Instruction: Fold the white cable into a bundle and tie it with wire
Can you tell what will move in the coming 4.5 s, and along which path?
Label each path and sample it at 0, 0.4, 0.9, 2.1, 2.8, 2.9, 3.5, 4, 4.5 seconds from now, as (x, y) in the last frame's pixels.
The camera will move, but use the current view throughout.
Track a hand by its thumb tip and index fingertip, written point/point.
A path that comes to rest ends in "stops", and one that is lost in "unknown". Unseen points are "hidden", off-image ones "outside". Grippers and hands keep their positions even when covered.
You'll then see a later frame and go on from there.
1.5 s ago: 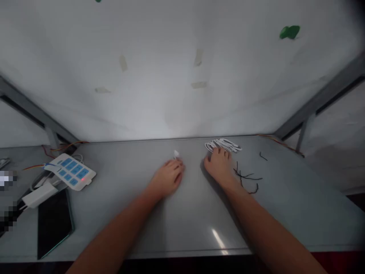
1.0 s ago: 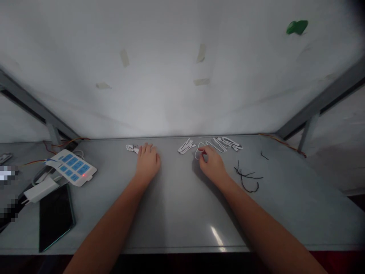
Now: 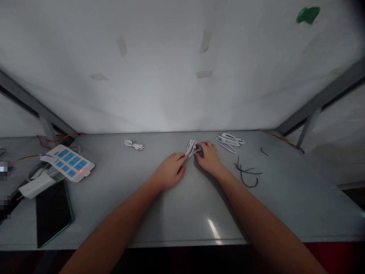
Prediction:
white USB cable with zigzag folds: (191, 148) (184, 151) (184, 152) (196, 151) (190, 154) (186, 154) (175, 153) (176, 157) (185, 157)
left hand: (184, 167)/(191, 158) (178, 157)/(178, 154) (181, 159)/(178, 152) (185, 155)/(184, 153) (167, 156)/(164, 148) (165, 154)/(161, 148) (123, 146)/(117, 139) (91, 138)/(88, 141) (177, 156)/(177, 155)
right hand: (196, 154)/(195, 146) (191, 158)/(191, 156) (188, 154)/(186, 157) (196, 147)/(197, 152) unknown

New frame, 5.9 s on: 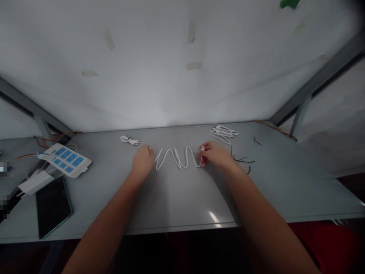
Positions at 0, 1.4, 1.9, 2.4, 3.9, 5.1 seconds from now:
white USB cable with zigzag folds: (179, 158) (182, 149) (181, 152) (179, 152) (179, 153) (174, 145)
black wire twist tie: (232, 150) (232, 150) (233, 151) (233, 152) (187, 137) (177, 150)
left hand: (152, 148)/(152, 152) (175, 144)/(177, 148) (175, 151)/(181, 149) (176, 150)/(180, 150) (186, 153)/(186, 150) (173, 141)/(171, 144)
right hand: (196, 151)/(199, 149) (183, 144)/(183, 145) (213, 142)/(214, 143) (226, 149)/(230, 151) (186, 140)/(189, 143) (183, 155)/(180, 156)

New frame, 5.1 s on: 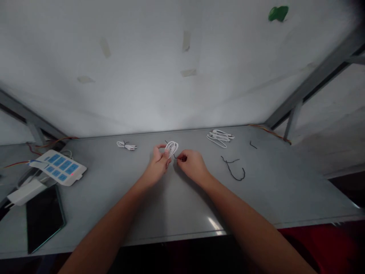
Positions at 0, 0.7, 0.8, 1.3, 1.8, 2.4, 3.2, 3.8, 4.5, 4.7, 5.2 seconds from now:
white USB cable with zigzag folds: (171, 150) (171, 157) (171, 160) (171, 153) (172, 153) (169, 156) (174, 154) (175, 155) (173, 158) (174, 156) (174, 154)
black wire twist tie: (174, 155) (167, 152) (170, 154) (173, 154) (174, 153) (172, 156) (178, 154) (183, 153) (177, 157) (180, 155) (182, 153)
left hand: (169, 146)/(168, 149) (171, 155)/(168, 162) (172, 158)/(171, 164) (175, 156)/(174, 152) (174, 152)/(177, 152) (172, 153)/(172, 154) (175, 155)/(177, 155) (174, 157)/(176, 156) (175, 158)/(172, 150) (176, 161)/(178, 154) (170, 157)/(177, 165)
right hand: (180, 160)/(177, 161) (175, 163)/(173, 167) (175, 161)/(171, 165) (177, 154)/(175, 155) (175, 153)/(176, 153) (176, 156)/(172, 157) (178, 156)/(176, 159) (176, 155)/(178, 158) (179, 159)/(177, 160) (179, 160)/(177, 161) (177, 156)/(178, 158)

